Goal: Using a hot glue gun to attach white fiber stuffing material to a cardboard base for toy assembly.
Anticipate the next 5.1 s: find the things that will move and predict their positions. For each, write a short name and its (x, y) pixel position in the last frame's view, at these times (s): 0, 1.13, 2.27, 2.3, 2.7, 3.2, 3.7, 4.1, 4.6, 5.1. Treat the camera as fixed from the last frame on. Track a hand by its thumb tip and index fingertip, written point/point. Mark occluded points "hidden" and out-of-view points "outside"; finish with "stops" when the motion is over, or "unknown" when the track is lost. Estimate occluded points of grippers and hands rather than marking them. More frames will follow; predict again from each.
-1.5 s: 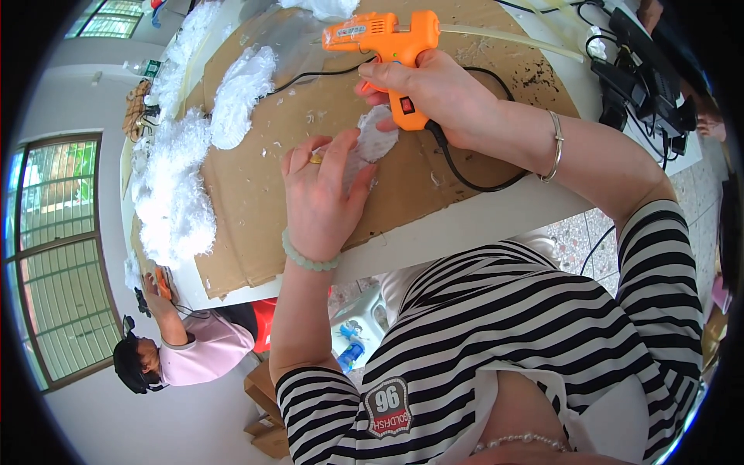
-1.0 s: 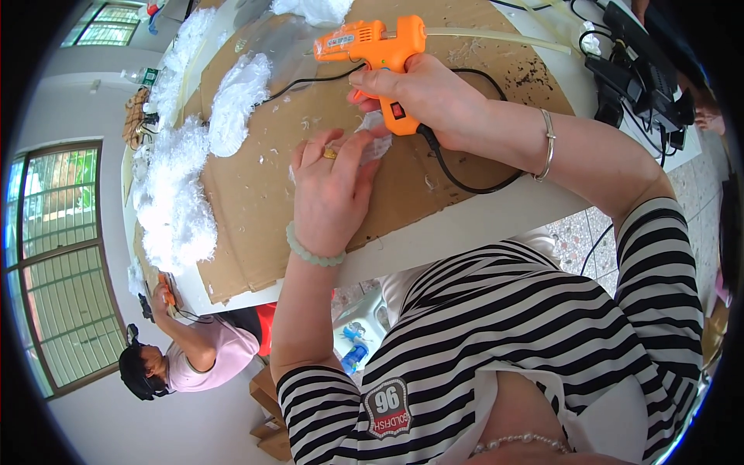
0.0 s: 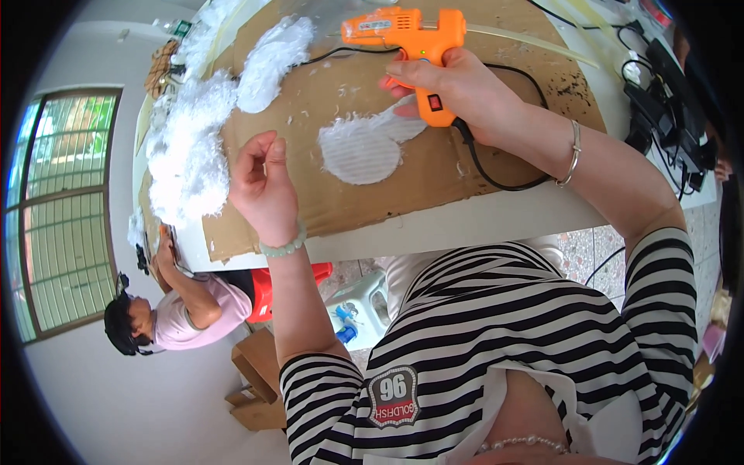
orange hot glue gun: (418, 42) (390, 117) (402, 97) (401, 98) (391, 106) (386, 113) (393, 102) (393, 106) (394, 121) (394, 125)
left hand: (282, 145)/(274, 135) (343, 206)/(341, 191) (400, 214)/(386, 188) (399, 214)/(386, 187) (399, 213)/(386, 187) stops
right hand: (395, 62)/(390, 67) (406, 158)/(405, 146) (416, 136)/(424, 112) (414, 138)/(424, 111) (403, 142)/(418, 116) (399, 148)/(415, 121) (410, 136)/(426, 111) (412, 138)/(424, 114) (412, 153)/(420, 129) (414, 154)/(417, 126)

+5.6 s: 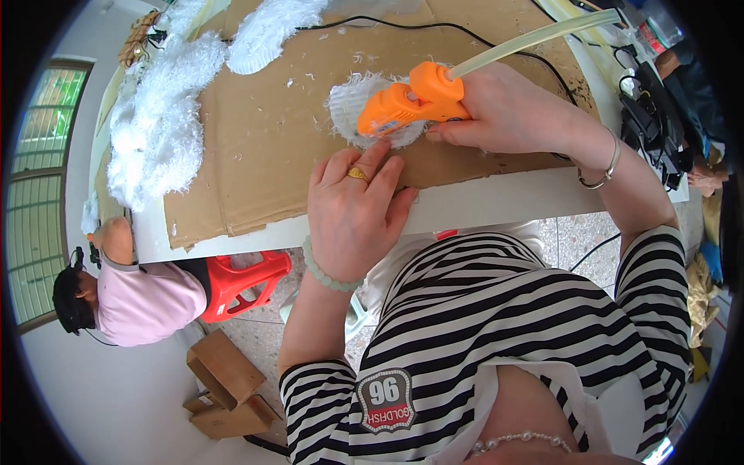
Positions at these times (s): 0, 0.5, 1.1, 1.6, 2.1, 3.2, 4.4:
orange hot glue gun: (414, 102) (406, 94) (422, 64) (420, 61) (417, 62) (431, 55) (429, 55)
left hand: (402, 193)/(397, 161) (401, 193)/(397, 161) (404, 192)/(396, 161) (363, 179)/(363, 158) (318, 99)/(315, 97) (342, 95)/(343, 88) (353, 116)/(351, 110)
right hand: (438, 130)/(463, 115) (432, 123)/(441, 100) (438, 114)/(444, 97) (399, 84)/(387, 91) (396, 85)/(383, 88) (408, 69)/(393, 81) (408, 70)/(393, 82)

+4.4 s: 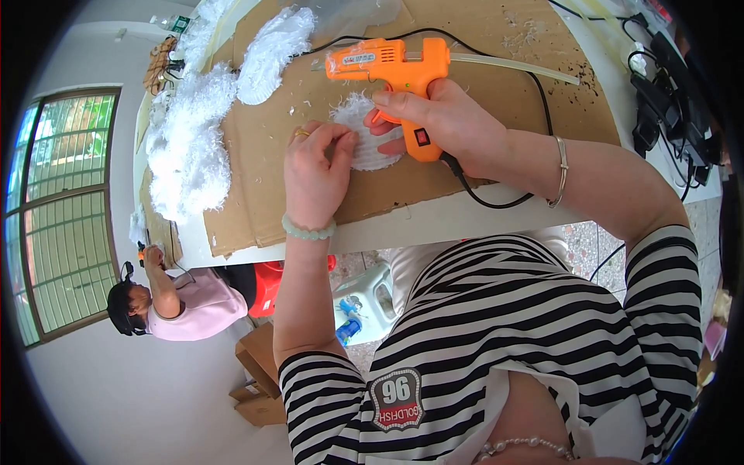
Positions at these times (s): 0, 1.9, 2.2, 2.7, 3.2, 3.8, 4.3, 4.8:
orange hot glue gun: (401, 70) (416, 31) (424, 102) (406, 108) (416, 109) (427, 106) (440, 103) (451, 78)
left hand: (349, 136)/(346, 131) (346, 171)/(339, 162) (347, 170)/(340, 163) (350, 166)/(343, 162) (350, 159)/(342, 156) (351, 151)/(344, 150) (352, 147)/(345, 147) (328, 160)/(323, 151)
right hand: (378, 93)/(374, 102) (396, 61)/(398, 67) (428, 141)/(446, 137) (403, 144)/(437, 146) (418, 143)/(453, 146) (436, 143)/(474, 147) (451, 141)/(483, 143) (449, 113)/(462, 120)

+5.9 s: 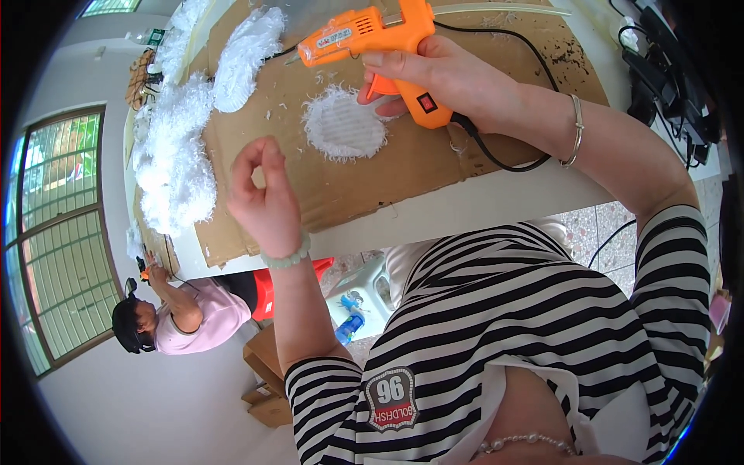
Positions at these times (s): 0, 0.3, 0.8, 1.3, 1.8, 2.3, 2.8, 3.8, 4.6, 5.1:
orange hot glue gun: (386, 42) (383, 40) (382, 43) (386, 39) (389, 35) (389, 35) (390, 34) (430, 40) (443, 81) (441, 85)
left hand: (292, 152)/(286, 145) (377, 191)/(363, 170) (350, 170)/(327, 140) (337, 137)/(320, 109) (314, 102)/(314, 85) (332, 133)/(326, 108) (336, 124)/(332, 99) (310, 186)/(312, 178) (329, 168)/(346, 140) (326, 163)/(342, 139)
right hand: (366, 58)/(354, 65) (365, 61)/(352, 67) (363, 66)/(353, 75) (368, 53)/(356, 66) (370, 48)/(362, 66) (370, 46)/(366, 70) (371, 45)/(367, 67) (430, 74)/(418, 65) (454, 115)/(457, 94) (457, 124)/(457, 97)

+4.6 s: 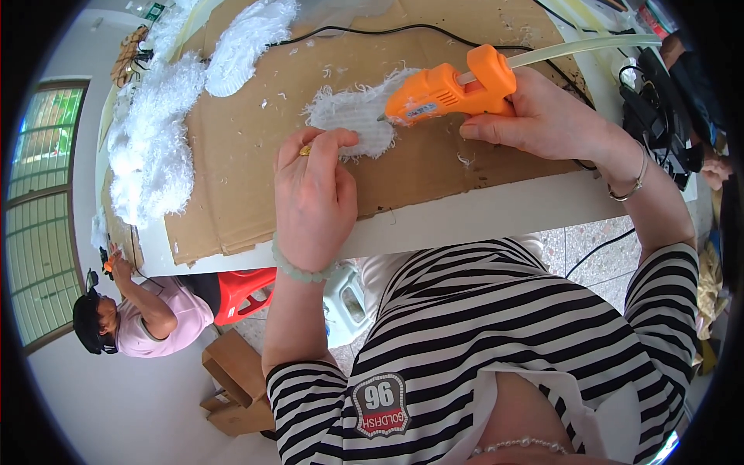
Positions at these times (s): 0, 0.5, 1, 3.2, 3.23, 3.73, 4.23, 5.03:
orange hot glue gun: (458, 93) (454, 96) (444, 107) (410, 29) (409, 29) (409, 29) (412, 28) outside
left hand: (328, 166)/(352, 138) (325, 160)/(348, 136) (312, 151)/(342, 133) (393, 177)/(392, 146) (392, 171)/(391, 138) (377, 193)/(365, 163) (295, 159)/(287, 142) outside
right hand: (467, 126)/(466, 108) (467, 137)/(466, 110) (458, 141)/(460, 119) (386, 38)/(366, 45) (386, 38)/(366, 45) (386, 42)/(367, 49) (391, 39)/(372, 49) outside/(415, 6)

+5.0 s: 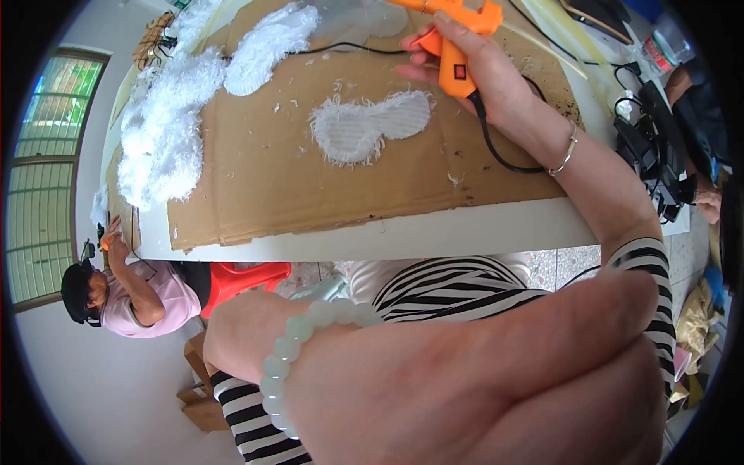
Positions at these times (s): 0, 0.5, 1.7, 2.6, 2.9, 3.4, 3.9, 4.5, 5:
orange hot glue gun: (456, 23) (418, 26) (392, 111) (420, 39) (416, 34) (422, 48) (420, 52) (421, 60) (407, 45)
crumpled white tissue: (628, 108) (628, 108) (638, 69) hidden hidden hidden hidden hidden hidden
left hand: outside (466, 169)/(451, 148) (617, 40)/(618, 41) unknown
right hand: (431, 10)/(411, 31) (402, 27)/(385, 37) (361, 57)/(351, 62) (400, 45)/(387, 61) (395, 44)/(380, 65) (398, 43)/(383, 60) (393, 48)/(381, 65) (390, 45)/(380, 57) (385, 52)/(375, 75)

